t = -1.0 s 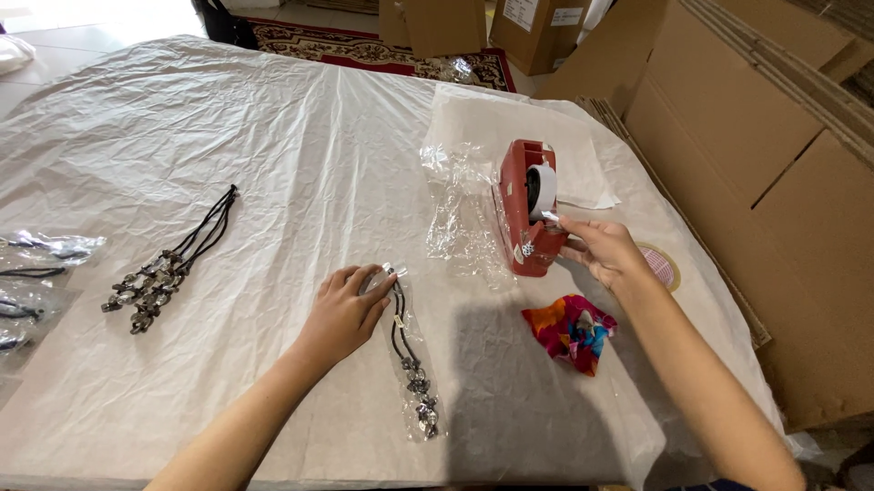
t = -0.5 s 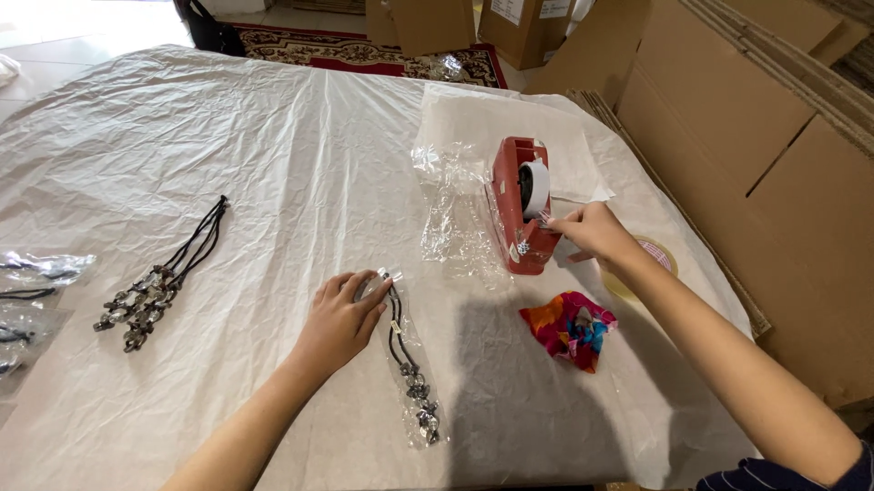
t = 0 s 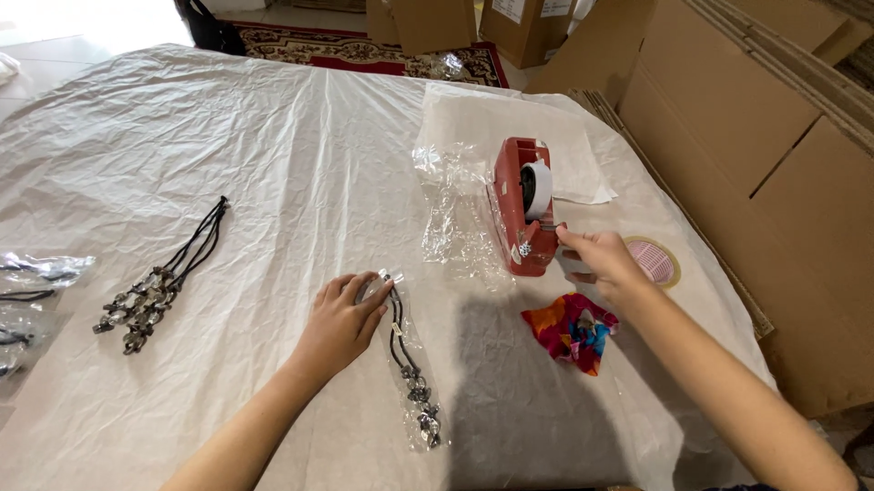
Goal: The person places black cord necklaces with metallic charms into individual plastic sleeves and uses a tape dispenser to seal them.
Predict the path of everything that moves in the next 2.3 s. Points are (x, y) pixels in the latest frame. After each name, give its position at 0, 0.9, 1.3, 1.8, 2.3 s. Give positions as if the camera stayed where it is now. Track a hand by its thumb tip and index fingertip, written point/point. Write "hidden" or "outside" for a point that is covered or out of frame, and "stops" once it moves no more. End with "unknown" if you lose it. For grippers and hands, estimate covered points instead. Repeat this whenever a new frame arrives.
right hand: (559, 229)/(559, 245) (557, 226)/(548, 238) (551, 227)/(548, 235) (553, 224)/(550, 230) (550, 228)/(542, 234)

